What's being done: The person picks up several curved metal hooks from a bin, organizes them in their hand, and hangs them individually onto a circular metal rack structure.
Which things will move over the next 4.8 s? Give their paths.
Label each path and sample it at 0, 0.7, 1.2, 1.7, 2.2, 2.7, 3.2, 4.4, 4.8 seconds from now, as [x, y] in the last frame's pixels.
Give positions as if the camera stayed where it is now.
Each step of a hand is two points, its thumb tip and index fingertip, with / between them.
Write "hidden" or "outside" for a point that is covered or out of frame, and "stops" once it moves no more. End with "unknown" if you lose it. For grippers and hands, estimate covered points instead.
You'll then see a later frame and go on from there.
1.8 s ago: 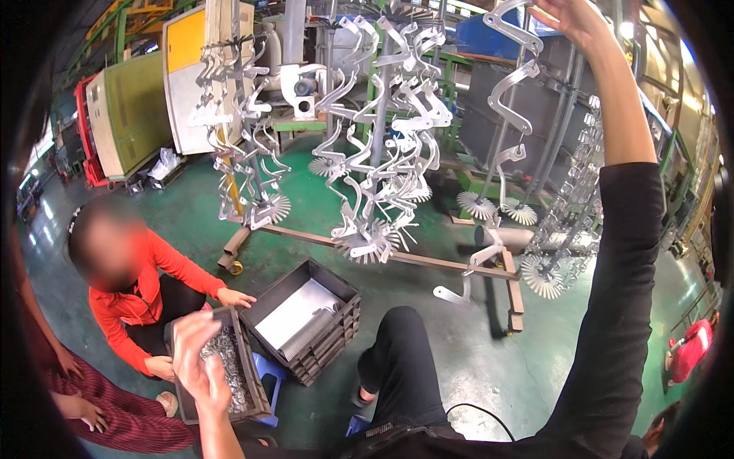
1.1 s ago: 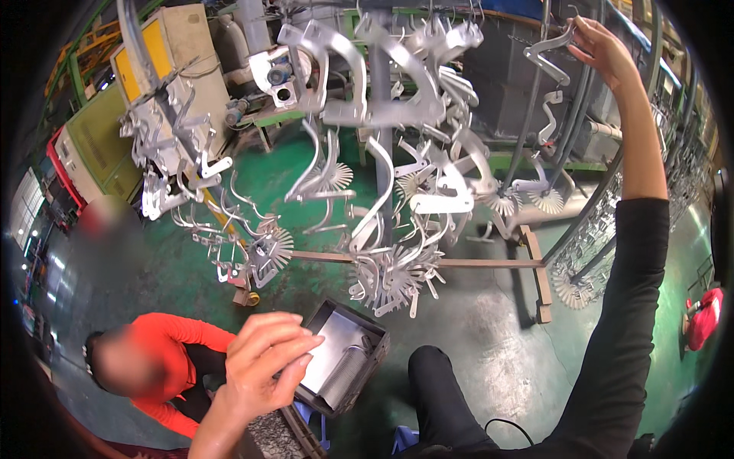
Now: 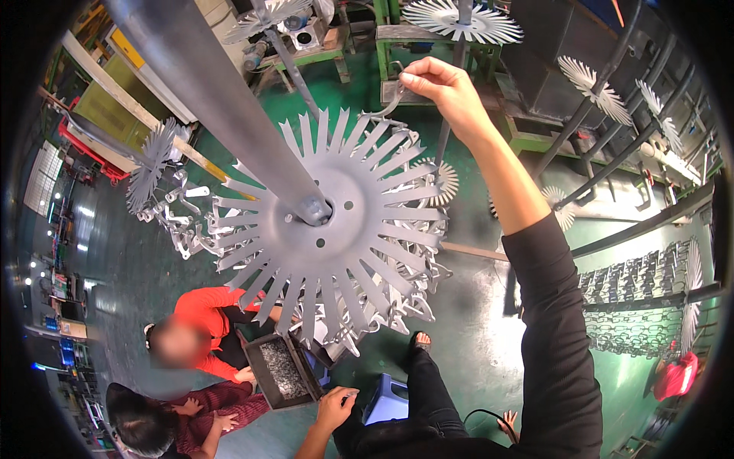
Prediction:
chain of linked curved metal brackets: [388, 108] [336, 120] [333, 128] hidden hidden hidden hidden hidden hidden
left hand: [354, 396]/[357, 391] [348, 396]/[350, 392] [349, 396]/[351, 393] [350, 395]/[352, 390] [342, 409]/[345, 405] [326, 426]/[327, 422] [349, 405]/[352, 404] [361, 399]/[361, 395] [359, 396]/[356, 389]
right hand: [404, 80]/[402, 79] [347, 116]/[340, 109] [369, 126]/[335, 121] [352, 124]/[329, 117] [508, 217]/[509, 201] [392, 375]/[392, 372] [374, 367]/[373, 365] [361, 331]/[359, 328] [358, 316]/[358, 311]

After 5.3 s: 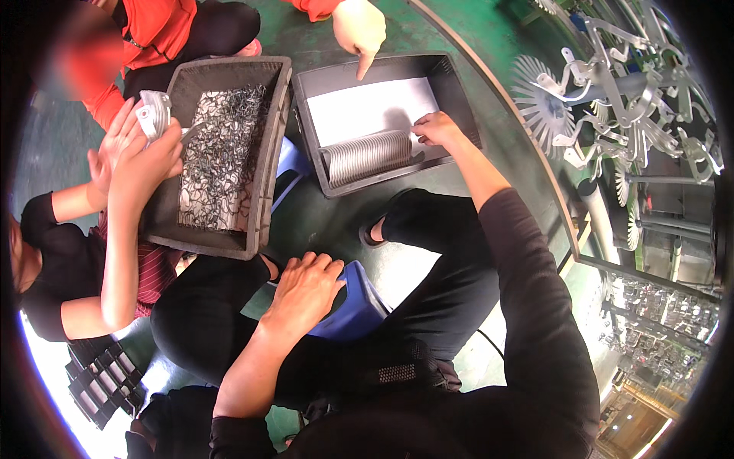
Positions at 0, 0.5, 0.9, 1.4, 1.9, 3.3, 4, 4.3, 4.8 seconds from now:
bunch of curved silver brackets: [406, 145] [412, 140] [360, 173] [309, 194] [307, 219] [296, 231] [281, 248] [280, 266] [286, 268]
left hand: [341, 284]/[338, 265] [337, 270]/[336, 251] [346, 225]/[322, 179] [324, 200]/[321, 176] [305, 219]/[318, 204] [314, 247]/[324, 232] [298, 261]/[302, 247] [292, 285]/[298, 280] [291, 290]/[301, 284]
right hand: [409, 128]/[413, 130] [409, 129]/[414, 121] [358, 156]/[361, 124] [396, 107]/[405, 104] [408, 129]/[413, 125] [317, 227]/[318, 222] [285, 217]/[296, 210] [286, 112]/[271, 112] [296, 137]/[279, 142]

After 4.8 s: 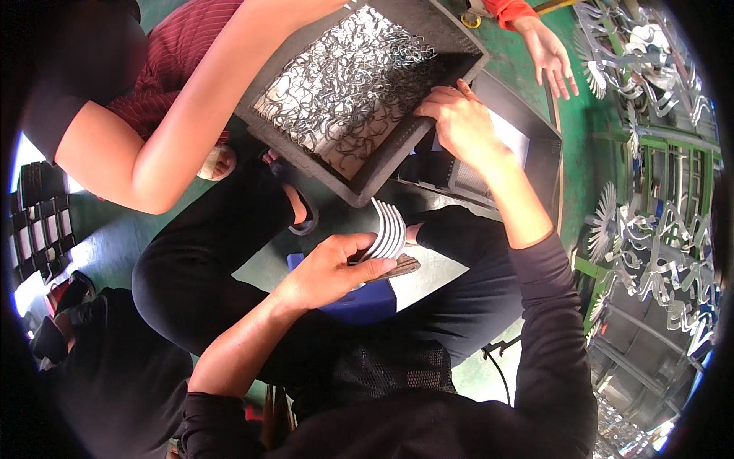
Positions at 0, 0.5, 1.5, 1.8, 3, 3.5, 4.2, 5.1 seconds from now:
small wire S-hook: hidden hidden hidden hidden hidden hidden [404, 73] [445, 208]
left hand: [390, 264]/[388, 260] [388, 263]/[388, 256] [382, 260]/[375, 257] [379, 262]/[375, 256] [383, 264]/[378, 257] [384, 263]/[379, 256] [387, 267]/[384, 260] [392, 253]/[400, 230]
right hand: [447, 121]/[424, 110] [412, 66]/[399, 40] [339, 125]/[321, 96] [392, 67]/[377, 60] [403, 73]/[394, 63] [400, 92]/[396, 80] [407, 78]/[403, 74] [458, 216]/[446, 205]

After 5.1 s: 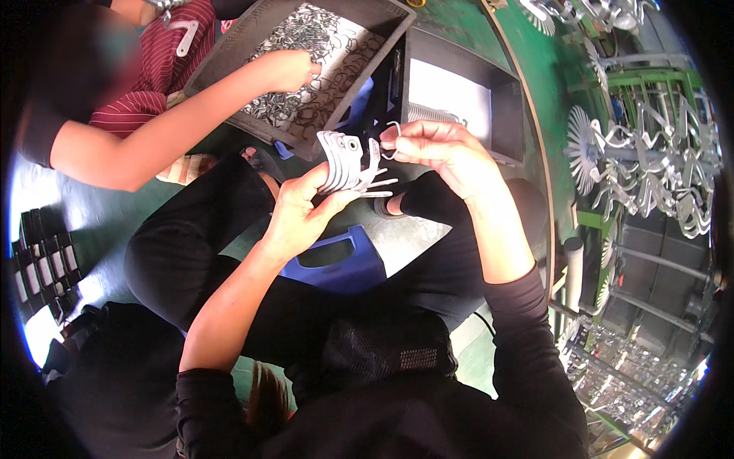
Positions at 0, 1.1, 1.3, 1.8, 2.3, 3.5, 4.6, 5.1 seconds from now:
bunch of curved silver brackets: [347, 166] [335, 147] [335, 143] [346, 144] [322, 150] [349, 179] [331, 182] [344, 205]
small wire S-hook: [390, 139] [399, 187] [397, 187] [388, 188] hidden hidden hidden hidden
small wire S-hook: hidden hidden hidden hidden hidden hidden [337, 80] [373, 148]
left hand: [351, 195]/[355, 172] [348, 154]/[343, 134] [352, 150]/[345, 128] [357, 168]/[353, 155] [328, 173]/[320, 160] [340, 220]/[339, 195] [338, 210]/[334, 196] [356, 225]/[351, 209]
right hand: [403, 142]/[392, 138] [403, 189]/[409, 188] [397, 190]/[405, 190] [388, 197]/[393, 189] [370, 189]/[366, 175] [314, 86]/[303, 89] [345, 75]/[347, 64] [389, 148]/[398, 135]

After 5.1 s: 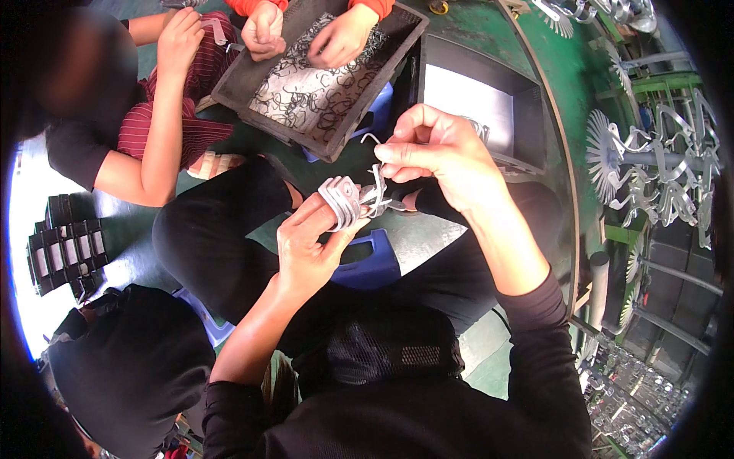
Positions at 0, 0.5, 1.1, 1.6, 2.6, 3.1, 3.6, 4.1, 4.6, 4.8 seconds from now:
bunch of curved silver brackets: [350, 202] [313, 186] [318, 188] [342, 192] [350, 203] [329, 191] [335, 196] [285, 176] [295, 172] [308, 186]
small wire S-hook: [374, 149] [385, 195] [370, 196] hidden hidden hidden hidden hidden hidden hidden
small wire S-hook: hidden hidden hidden hidden hidden [348, 105] [343, 148] [351, 181] [351, 180] [355, 199]
left hand: [361, 221]/[356, 206] [309, 192]/[314, 174] [324, 215]/[320, 203] [337, 225]/[330, 216] [342, 242]/[343, 221] [333, 216]/[328, 205] [335, 218]/[333, 202] [282, 187]/[290, 172] [298, 199]/[293, 181] [306, 216]/[297, 193]
right hand: [387, 148]/[398, 136] [396, 200]/[413, 196] [370, 210]/[383, 199] [371, 92]/[364, 86] [337, 88]/[332, 87] [352, 103]/[353, 103] [349, 155]/[350, 152] [356, 189]/[365, 182] [349, 192]/[360, 185] [349, 208]/[361, 187]

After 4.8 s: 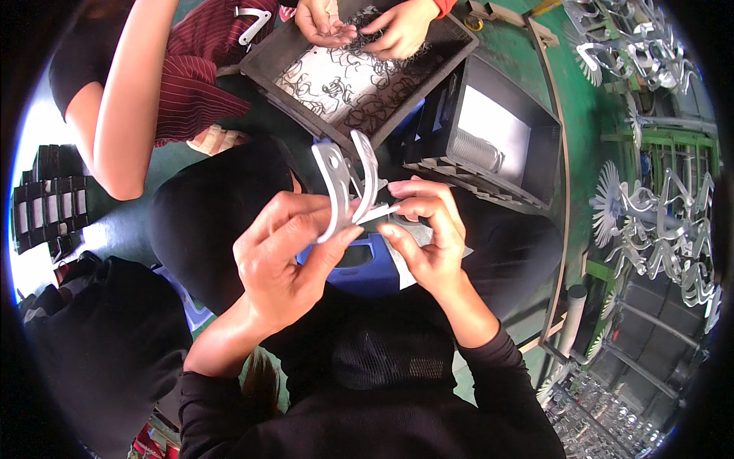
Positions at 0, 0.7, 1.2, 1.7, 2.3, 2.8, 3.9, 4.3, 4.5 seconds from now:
bunch of curved silver brackets: [349, 195] [390, 254] [391, 246] [380, 224] [375, 217] [334, 213] [382, 239] [390, 271] [392, 269]
small wire S-hook: hidden hidden hidden [366, 96] [413, 171] [417, 226] hidden hidden hidden
left hand: [348, 231]/[346, 206] [367, 273]/[375, 252] [362, 273]/[381, 240] [363, 252]/[367, 237] [365, 247]/[368, 229] [334, 223]/[333, 179] [387, 289]/[395, 248] [399, 298]/[410, 269] [396, 299]/[415, 269]
right hand: [383, 224]/[400, 205] [379, 93]/[371, 93] [367, 105]/[361, 102] [368, 97]/[371, 94] [423, 180]/[428, 135] [425, 233]/[456, 208] [416, 78]/[413, 74] [406, 77]/[398, 80] [397, 80]/[390, 85]

